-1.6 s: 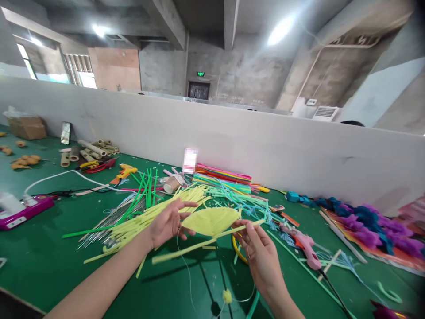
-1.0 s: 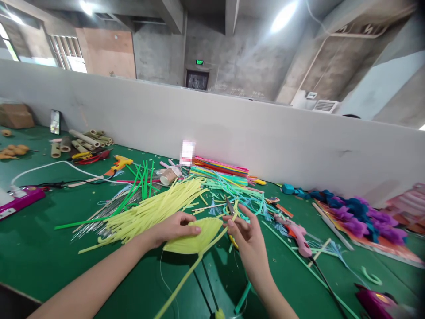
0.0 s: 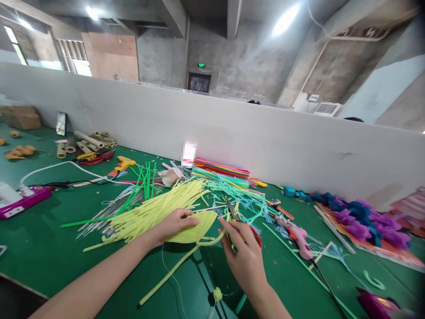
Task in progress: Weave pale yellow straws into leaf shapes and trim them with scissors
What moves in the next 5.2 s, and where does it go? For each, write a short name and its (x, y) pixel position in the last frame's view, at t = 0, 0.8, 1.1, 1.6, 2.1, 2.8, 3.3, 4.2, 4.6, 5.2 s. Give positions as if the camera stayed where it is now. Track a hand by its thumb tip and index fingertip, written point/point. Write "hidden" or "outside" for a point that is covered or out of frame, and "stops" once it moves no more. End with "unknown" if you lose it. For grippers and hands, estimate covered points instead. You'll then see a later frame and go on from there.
pale yellow woven leaf on a stem: (193, 229) (194, 229) (195, 230) (197, 231) (203, 235) (211, 228) (213, 225) (207, 232) (203, 235) (202, 234)
left hand: (201, 220)/(195, 226) (202, 220)/(193, 225) (202, 221)/(197, 227) (203, 227)/(203, 224) (206, 243)/(206, 229) (206, 256)/(203, 254) (200, 248)/(198, 248) (200, 255)/(211, 218) (199, 259)/(208, 223) (197, 260)/(205, 227)
right hand: (226, 236)/(219, 218) (227, 233)/(221, 215) (217, 234)/(225, 215) (234, 217)/(229, 226) (214, 235)/(212, 244) (216, 230)/(217, 238) (218, 235)/(217, 234) (230, 219)/(220, 228) (221, 228)/(219, 231) (221, 231)/(227, 241)

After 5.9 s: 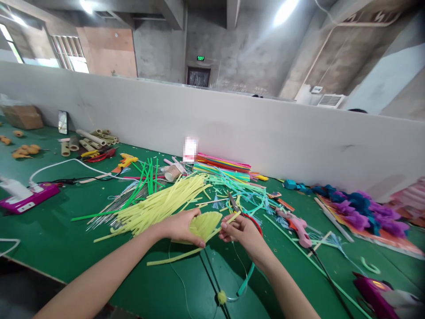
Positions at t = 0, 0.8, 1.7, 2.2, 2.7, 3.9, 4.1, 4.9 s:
pale yellow woven leaf on a stem: (201, 228) (199, 234) (192, 245) (190, 245) (189, 245) (190, 249) (189, 249) (188, 254)
left hand: (205, 249)/(203, 224) (208, 251)/(212, 231) (212, 239)/(211, 241) (212, 240)/(211, 240) (211, 241)/(210, 240) (216, 238)/(214, 240) (216, 237)/(214, 239) (217, 236)/(206, 243)
right hand: (222, 224)/(224, 223) (221, 227)/(219, 216) (216, 226)/(213, 221) (214, 224)/(212, 218) (213, 226)/(211, 226) (216, 218)/(219, 231) (215, 219)/(217, 232) (212, 219)/(213, 238)

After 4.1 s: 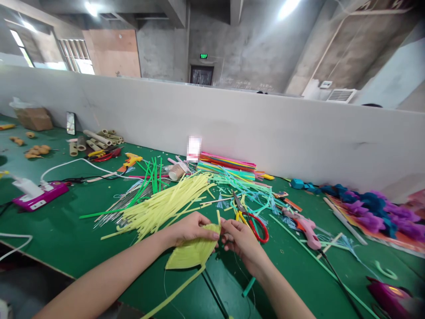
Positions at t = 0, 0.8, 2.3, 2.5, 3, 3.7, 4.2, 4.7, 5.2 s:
pale yellow woven leaf on a stem: (194, 249) (192, 254) (190, 253) (190, 253) (193, 246) (195, 238) (195, 242) (231, 200) (233, 200)
left hand: (221, 238)/(219, 239) (222, 236)/(210, 242) (214, 239)/(207, 242) (215, 240)/(207, 243) (213, 233)/(210, 236) (213, 225)/(208, 222) (216, 226)/(210, 225) (202, 202)/(202, 200) (195, 191)/(197, 194)
right hand: (220, 218)/(222, 231) (217, 219)/(218, 238) (216, 231)/(215, 236) (215, 233)/(215, 237) (217, 226)/(217, 233) (213, 236)/(211, 236) (208, 238)/(208, 239) (244, 209)/(245, 211) (244, 209)/(245, 211)

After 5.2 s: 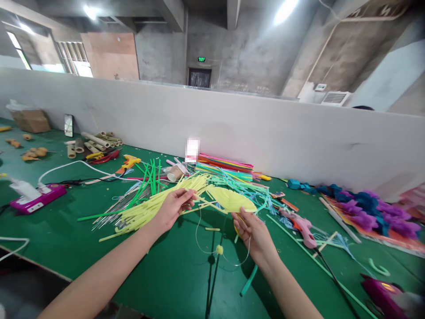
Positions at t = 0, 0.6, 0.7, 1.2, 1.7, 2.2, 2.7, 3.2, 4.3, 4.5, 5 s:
pale yellow woven leaf on a stem: (230, 200) (225, 203) (225, 204) (224, 204) (224, 205) (224, 208) (227, 222) (227, 219) (248, 202) (233, 207) (222, 213)
left hand: (193, 192)/(196, 195) (200, 200)/(204, 205) (200, 199)/(203, 203) (201, 201)/(204, 197) (202, 204)/(201, 192) (202, 205)/(204, 208) (206, 209)/(207, 216) (199, 199)/(208, 214) (209, 212)/(209, 218) (210, 217)/(210, 219) (215, 224)/(210, 224)
right hand: (241, 209)/(242, 212) (237, 211)/(238, 212) (237, 211)/(236, 211) (236, 212)/(237, 212) (235, 212)/(235, 211) (242, 212)/(238, 204) (234, 216)/(231, 215) (235, 215)/(232, 215) (252, 207)/(249, 203) (240, 209)/(238, 207) (230, 213)/(228, 212)

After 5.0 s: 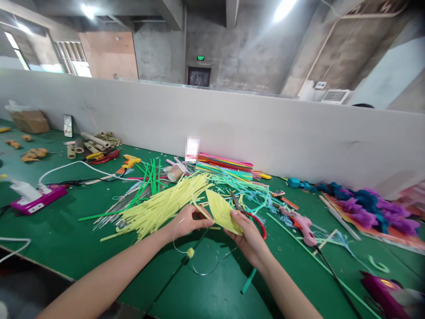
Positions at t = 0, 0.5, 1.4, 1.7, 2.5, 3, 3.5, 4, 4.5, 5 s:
pale yellow woven leaf on a stem: (222, 212) (221, 213) (221, 213) (221, 213) (222, 213) (220, 213) (221, 223) (223, 229) stops
left hand: (215, 223)/(211, 223) (215, 220)/(210, 226) (214, 221)/(209, 223) (213, 220)/(209, 222) (214, 229)/(213, 221) (214, 227)/(211, 223) (216, 240)/(214, 244) (215, 234)/(216, 229) (216, 238)/(216, 231) (214, 226)/(212, 225)
right hand: (230, 212)/(228, 211) (228, 213)/(225, 211) (228, 214)/(223, 212) (228, 214)/(225, 212) (230, 213)/(225, 209) (227, 214)/(223, 211) (227, 220)/(224, 214) (222, 232)/(221, 223) stops

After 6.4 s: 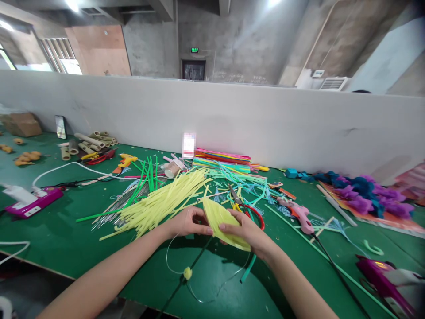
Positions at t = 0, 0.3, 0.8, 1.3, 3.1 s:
pale yellow woven leaf on a stem: (224, 224) (225, 236) (222, 228) (237, 219) (203, 209)
left hand: (214, 233)/(213, 231) (214, 231)/(210, 230) (214, 225)/(209, 225) (214, 213)/(213, 213) (211, 212)/(219, 206)
right hand: (220, 226)/(217, 217) (216, 234)/(214, 227) (217, 218)/(215, 214) (244, 200)/(239, 208) (206, 231)/(207, 231)

